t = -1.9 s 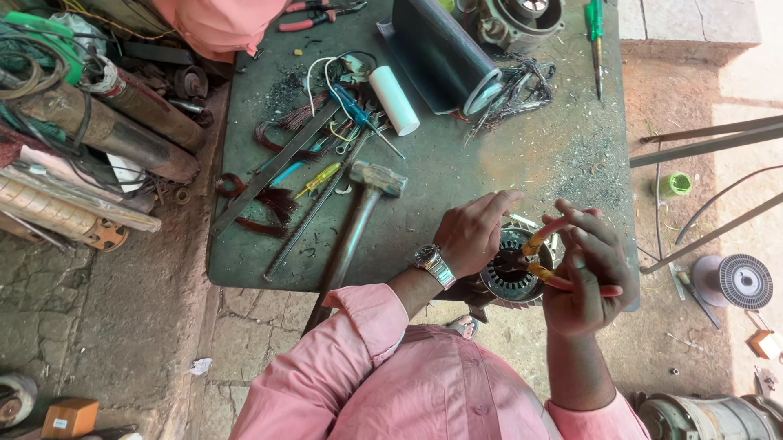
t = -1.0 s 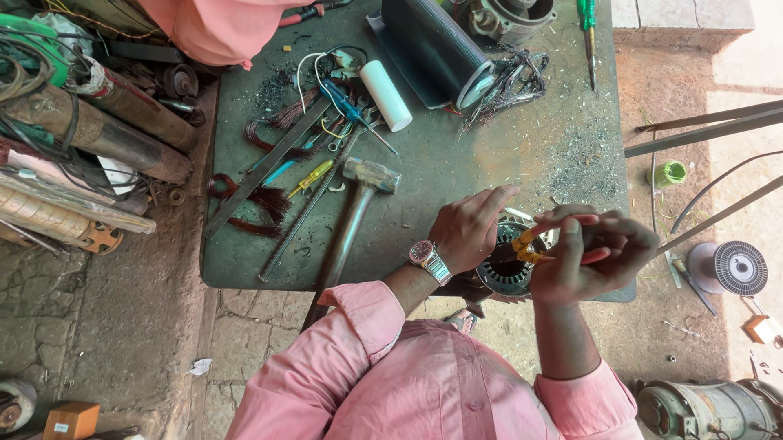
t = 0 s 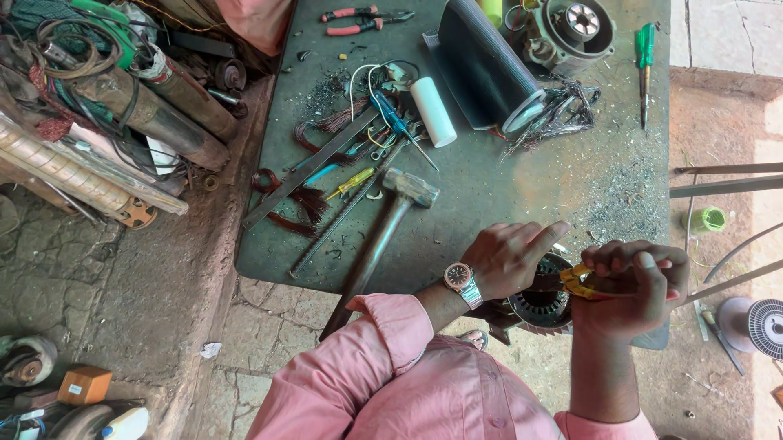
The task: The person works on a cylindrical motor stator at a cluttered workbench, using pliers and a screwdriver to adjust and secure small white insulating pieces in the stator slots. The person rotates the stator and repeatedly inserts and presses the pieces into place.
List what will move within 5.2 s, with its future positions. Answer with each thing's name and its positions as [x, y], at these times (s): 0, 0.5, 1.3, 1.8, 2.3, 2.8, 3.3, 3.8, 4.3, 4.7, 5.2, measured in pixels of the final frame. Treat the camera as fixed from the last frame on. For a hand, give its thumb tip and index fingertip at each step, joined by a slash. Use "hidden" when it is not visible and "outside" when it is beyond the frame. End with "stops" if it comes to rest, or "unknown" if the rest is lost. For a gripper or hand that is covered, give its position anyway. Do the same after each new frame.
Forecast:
pliers with red and yellow handles: [577, 281] [699, 303] [685, 309] [614, 312] [568, 300] [574, 298] [577, 304] [562, 299] [590, 302] [603, 294] [591, 290]
left hand: [533, 251]/[563, 224] [524, 241]/[553, 216] [531, 240]/[552, 217] [539, 245]/[550, 230] [529, 232]/[545, 215] stops
right hand: [648, 259]/[641, 265] outside outside [732, 344]/[698, 299] [613, 271]/[577, 267] [625, 268]/[590, 263] [639, 300]/[600, 280] [593, 283]/[563, 276] [654, 297]/[612, 277] [675, 301]/[645, 283] [656, 270]/[613, 258]

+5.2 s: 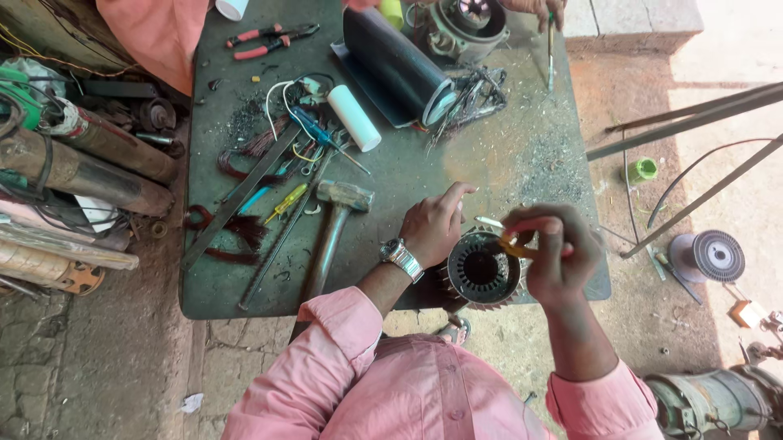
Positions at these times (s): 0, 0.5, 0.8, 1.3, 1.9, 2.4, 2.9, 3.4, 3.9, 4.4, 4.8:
pliers with red and yellow handles: [513, 243] [524, 247] [555, 256] [541, 259] [555, 254] [541, 250] [605, 280] [620, 304] [646, 319] [632, 320] [621, 320]
finned cylindrical motor stator: [482, 269] [483, 269] [487, 270] [484, 271] [484, 269] [482, 271] [493, 264] [491, 264] [537, 290] [505, 280] [481, 260]
left hand: [459, 205]/[472, 187] [462, 203]/[477, 188] [466, 204]/[480, 189] [464, 206]/[477, 192] [462, 206]/[474, 190] [463, 206]/[473, 184] [522, 320]/[549, 269] [497, 299]/[543, 259] [534, 280]/[518, 193] [504, 258]/[480, 207] [466, 229]/[443, 187]
right hand: [560, 211]/[528, 210] [544, 231]/[526, 224] [536, 234]/[535, 232] [538, 232]/[534, 236] [558, 227]/[553, 229] [538, 229]/[537, 227] [625, 256]/[621, 259] [635, 284]/[633, 283] [670, 300]/[666, 298] [636, 299]/[635, 297] [629, 298]/[629, 296]

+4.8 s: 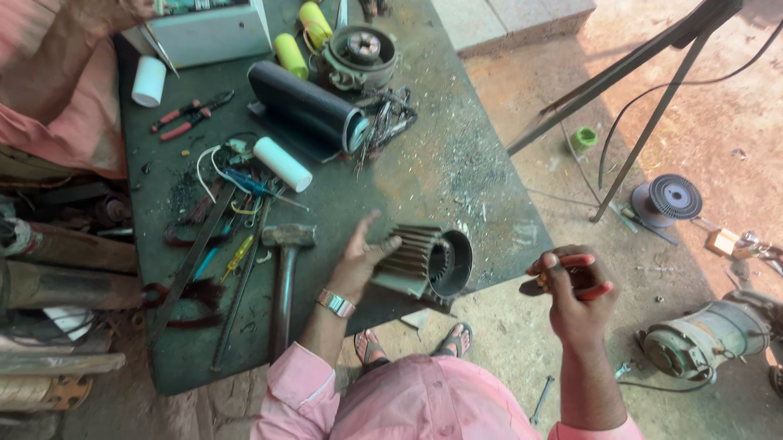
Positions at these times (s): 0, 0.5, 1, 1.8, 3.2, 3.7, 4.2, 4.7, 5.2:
pliers with red and yellow handles: [552, 281] [542, 280] [559, 270] [462, 246] [548, 258] [546, 261] [552, 271] [559, 280] [560, 278]
finned cylindrical motor stator: [423, 264] [405, 254] [403, 245] [408, 261] [412, 265] stops
left hand: [399, 241]/[372, 207] [375, 240]/[360, 209] [376, 237]/[376, 213] [374, 259]/[373, 239] [418, 263]/[417, 258] [405, 249]/[404, 241] [383, 234]/[387, 227] [371, 222]/[363, 191] [414, 235]/[412, 219]
right hand: [552, 259]/[552, 257] [558, 260]/[551, 261] [605, 250]/[584, 225] [515, 228]/[509, 186] [617, 251]/[615, 216] [614, 249]/[610, 216] [617, 258]/[609, 224] stops

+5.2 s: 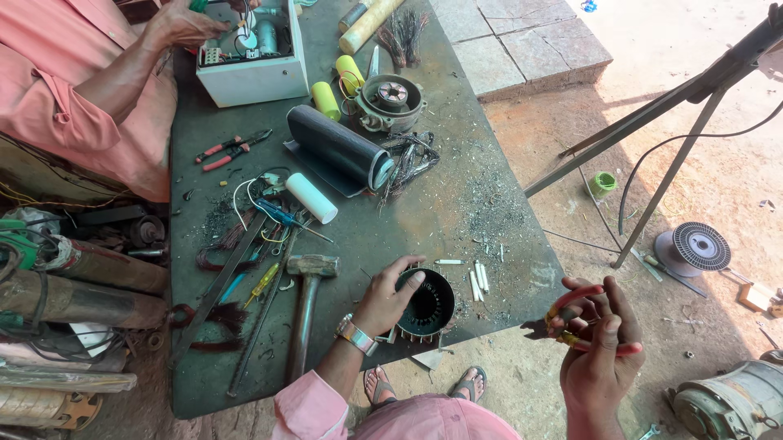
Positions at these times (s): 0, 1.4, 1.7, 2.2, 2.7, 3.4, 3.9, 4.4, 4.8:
pliers with red and yellow handles: [563, 326] [452, 280] [441, 280] [437, 275] [439, 274] [496, 251] [478, 277] [450, 284] [442, 283]
left hand: [422, 274]/[422, 258] [400, 297]/[408, 266] [400, 294]/[411, 265] [404, 292]/[410, 262] [404, 296]/[401, 265] [411, 290]/[421, 262] stops
right hand: [616, 317]/[613, 278] [485, 267]/[477, 233] [469, 268]/[460, 234] [458, 254]/[445, 224] [437, 256]/[443, 256] [551, 230]/[533, 196] [535, 263]/[515, 225] [496, 272]/[472, 236] [468, 272]/[449, 239]

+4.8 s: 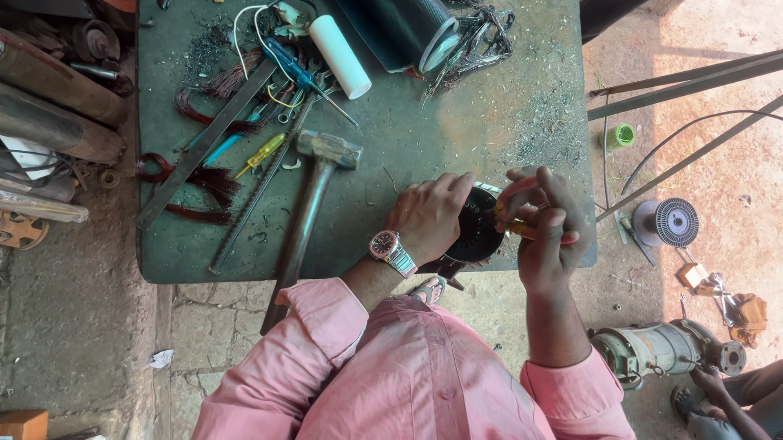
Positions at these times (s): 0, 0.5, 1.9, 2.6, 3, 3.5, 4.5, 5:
pliers with red and yellow handles: [514, 218] [511, 219] [510, 202] [514, 197] [625, 184] [522, 195] [509, 193] [598, 196]
right hand: [557, 216]/[545, 167] [558, 223]/[530, 202] [571, 194]/[553, 146] [592, 177]/[541, 175] outside/[703, 167] [603, 190]/[571, 138] [584, 166]/[529, 168] [722, 204]/[646, 187]

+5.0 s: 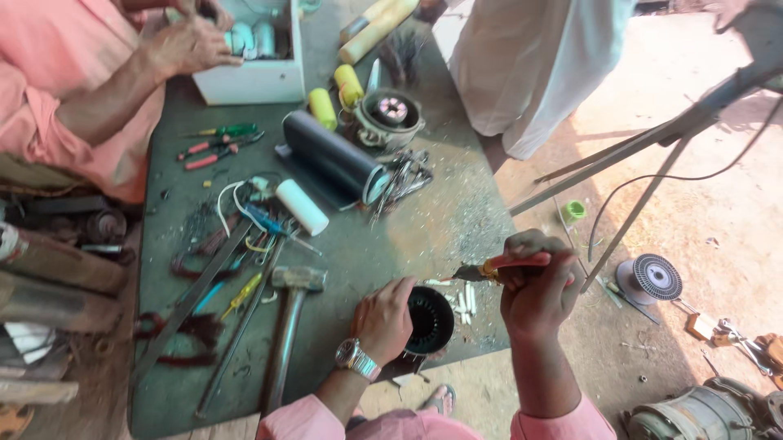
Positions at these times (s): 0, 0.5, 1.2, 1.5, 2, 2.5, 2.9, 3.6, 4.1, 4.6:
pliers with red and yellow handles: [495, 270] [479, 283] [466, 287] [466, 286] [475, 294] [478, 310] [457, 305] [437, 301] [443, 301] [444, 298]
left hand: [404, 299]/[414, 280] [406, 304]/[415, 282] [406, 306]/[413, 284] [409, 296]/[412, 286] [424, 302]/[421, 290] [425, 300]/[425, 292] [417, 285]/[414, 283] [416, 285]/[414, 285] [422, 293]/[415, 286] [421, 296]/[414, 288]
right hand: [574, 257]/[525, 256] [524, 266]/[500, 228] [512, 267]/[486, 236] [516, 271]/[489, 239] [524, 272]/[496, 240] [552, 294]/[520, 256] [514, 294]/[483, 259] [464, 280]/[434, 277] [469, 271]/[440, 286] [477, 266]/[447, 279]

